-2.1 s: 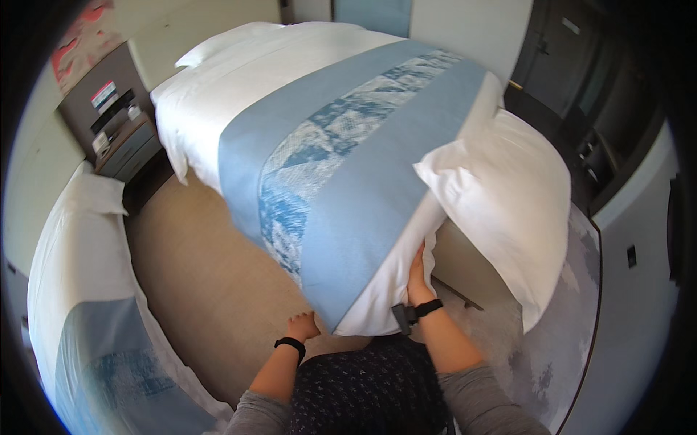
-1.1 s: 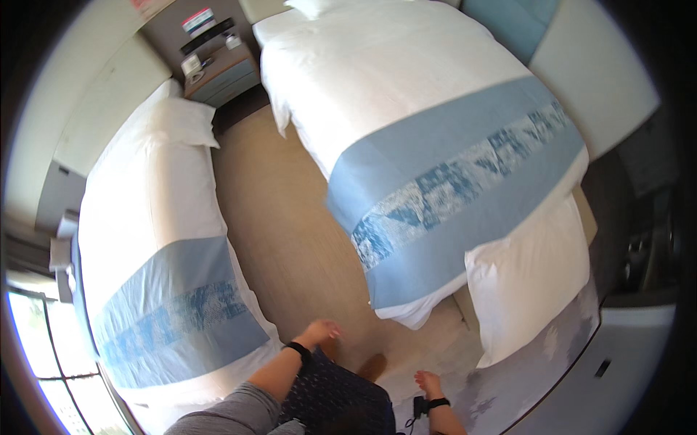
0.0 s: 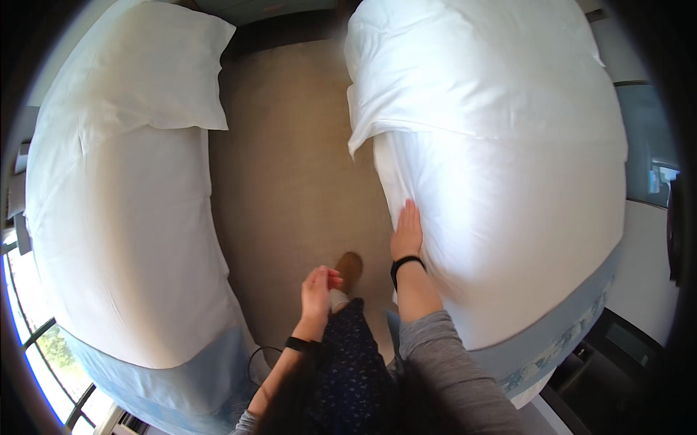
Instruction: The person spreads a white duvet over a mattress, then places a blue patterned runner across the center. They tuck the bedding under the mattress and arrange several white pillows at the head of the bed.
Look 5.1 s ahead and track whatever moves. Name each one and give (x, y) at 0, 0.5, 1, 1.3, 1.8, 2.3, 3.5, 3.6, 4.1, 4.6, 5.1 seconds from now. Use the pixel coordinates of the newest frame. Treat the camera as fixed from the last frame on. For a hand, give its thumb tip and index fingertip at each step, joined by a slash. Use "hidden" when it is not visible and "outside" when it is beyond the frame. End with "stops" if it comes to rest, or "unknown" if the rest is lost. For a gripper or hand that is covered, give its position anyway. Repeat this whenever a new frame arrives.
white duvet: (501, 185) (501, 185) (501, 185) (456, 169) (462, 198) (461, 186) (462, 176) (467, 180) (453, 182) (531, 175) (531, 175)
left hand: (318, 267)/(332, 274) (361, 209)/(371, 216) (371, 161)/(376, 166) (352, 103)/(360, 106) (356, 123)/(358, 112) (346, 115)/(350, 119) (362, 145)/(367, 141) (358, 135)/(363, 132) (343, 58)/(349, 62) (290, 130)/(284, 128) (361, 277)/(355, 276)
right hand: (391, 231)/(400, 209) (365, 268)/(354, 263) (391, 308)/(383, 305) (387, 287)/(388, 286) (404, 337)/(409, 323) (392, 309)/(385, 305) (378, 155)/(380, 156) (377, 161)/(379, 162) (361, 161)/(364, 162) (364, 208)/(376, 209) (448, 348)/(437, 346)

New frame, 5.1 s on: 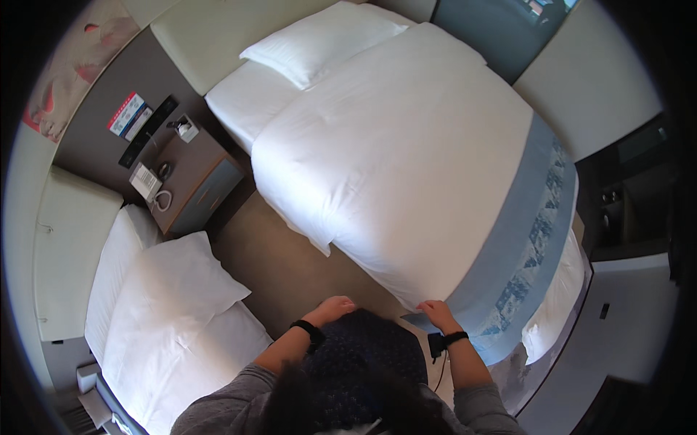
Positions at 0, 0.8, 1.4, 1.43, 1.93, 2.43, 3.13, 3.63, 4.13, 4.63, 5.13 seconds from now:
white pillow: (555, 304) (555, 304) (555, 304) (555, 304) (573, 294) (605, 386) (317, 431) (180, 388) (138, 350) (88, 310) (101, 291)
left hand: (350, 303)/(350, 305) (476, 336)/(474, 321) (465, 353)/(458, 351) (458, 361)/(451, 359) (425, 429)/(423, 432) (418, 416)/(419, 409) outside/(298, 428) outside (160, 412)/(152, 396) (85, 352)/(84, 341) (134, 299)/(138, 297)
right hand: (422, 304)/(420, 308) (513, 353)/(506, 354) (537, 323)/(523, 324) (539, 320)/(525, 321) (561, 292)/(550, 288) (626, 349)/(640, 323) outside/(396, 420) (235, 395)/(208, 374) (119, 354)/(117, 347) (81, 285)/(81, 280) (118, 241)/(122, 238)

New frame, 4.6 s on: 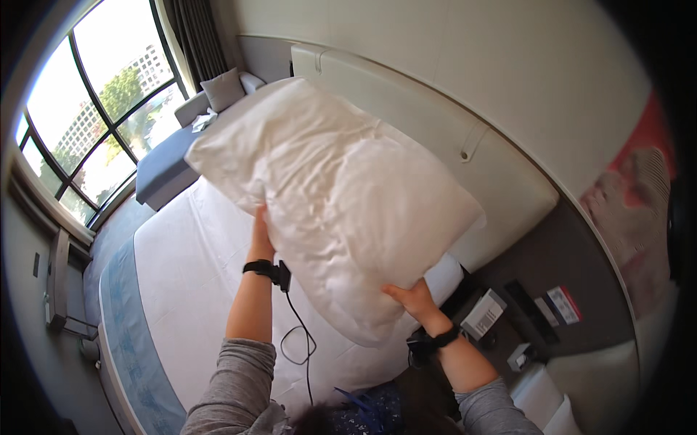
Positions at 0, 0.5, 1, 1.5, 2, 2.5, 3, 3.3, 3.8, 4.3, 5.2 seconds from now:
white pillow: (332, 201) (356, 202) (344, 183) (347, 219) (350, 218) (341, 203) (340, 213) (347, 207) (320, 215) (314, 293) (328, 267)
left hand: (266, 202)/(284, 195) (347, 285)/(348, 288) (319, 241)/(334, 228) (346, 259)/(340, 263) (334, 274)/(333, 278) (340, 267)/(335, 270) (350, 279)/(349, 289) (342, 254)/(344, 255) (281, 297)/(273, 278) (286, 356)/(284, 360) (276, 305)/(280, 293)
right hand: (385, 285)/(390, 264) (419, 247)/(421, 252) (391, 160)/(374, 160) (401, 230)/(393, 231) (402, 255)/(398, 255) (390, 251)/(389, 250) (395, 250)/(389, 250) (408, 231)/(398, 229) (383, 244)/(369, 240) (410, 286)/(408, 287) (379, 216)/(369, 208)

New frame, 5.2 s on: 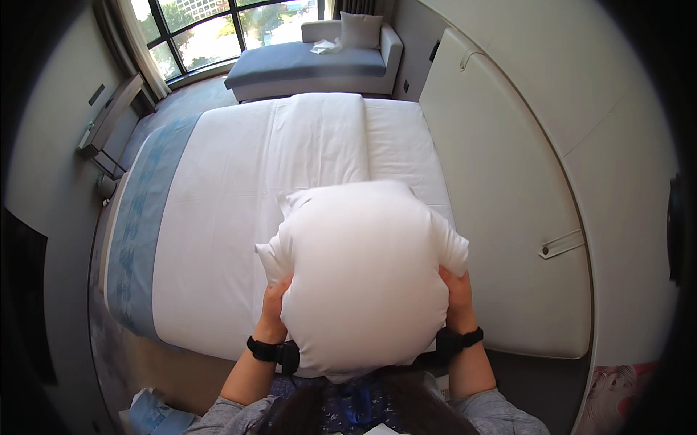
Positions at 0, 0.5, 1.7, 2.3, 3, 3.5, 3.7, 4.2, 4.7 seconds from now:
white pillow: (363, 272) (423, 211) (421, 221) (410, 228) (413, 233) (398, 238) (350, 259) (332, 279) (331, 272)
left hand: (294, 276)/(305, 266) (362, 231)/(366, 223) (379, 289)/(371, 284) (361, 294)/(362, 297) (367, 283)/(366, 285) (323, 282)/(327, 264) (282, 365)/(287, 363) (314, 281)/(307, 262) (317, 281)/(288, 268)
right hand: (440, 265)/(436, 250) (501, 236)/(495, 227) (467, 265)/(467, 266) (457, 296)/(454, 302) (447, 285)/(434, 281) (413, 321)/(402, 315) (384, 373)/(380, 369) (413, 289)/(423, 276) (366, 214)/(372, 203)

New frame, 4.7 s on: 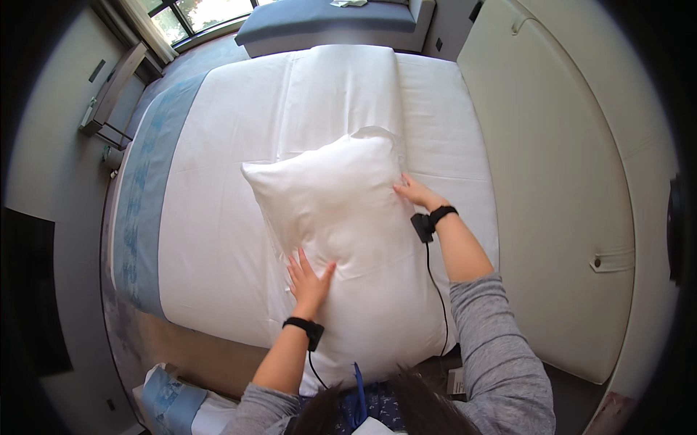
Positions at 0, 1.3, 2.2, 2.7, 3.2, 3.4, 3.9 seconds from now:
white pillow: (351, 256) (347, 263) (446, 190) (463, 199) (468, 213) (464, 213) (444, 213)
left hand: (334, 265)/(300, 249) (304, 300)/(310, 297) (384, 233)/(380, 240) (413, 267)/(409, 268) (417, 275)/(404, 285) (405, 283)/(389, 290) (299, 251)/(296, 243)
right hand: (392, 185)/(398, 172) (411, 270)/(407, 268) (486, 233)/(500, 220) (506, 369)/(503, 367) (476, 280)/(464, 273) (468, 287)/(460, 283) (466, 289)/(464, 289)

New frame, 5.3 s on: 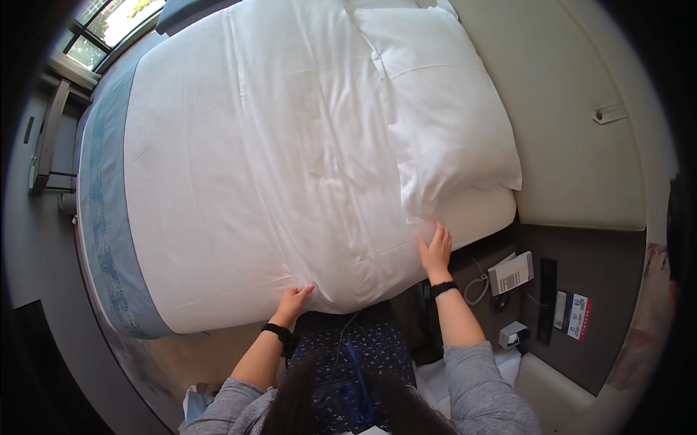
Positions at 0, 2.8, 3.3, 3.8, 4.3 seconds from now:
white duvet: (251, 169) (193, 178) stops
blue patterned bed runner: (103, 201) (103, 201) (103, 201) (97, 230) (101, 249)
right hand: (419, 236)/(429, 228) (218, 272)/(224, 267) (208, 305)/(215, 300) (191, 320)/(199, 312) (192, 339)/(195, 332)

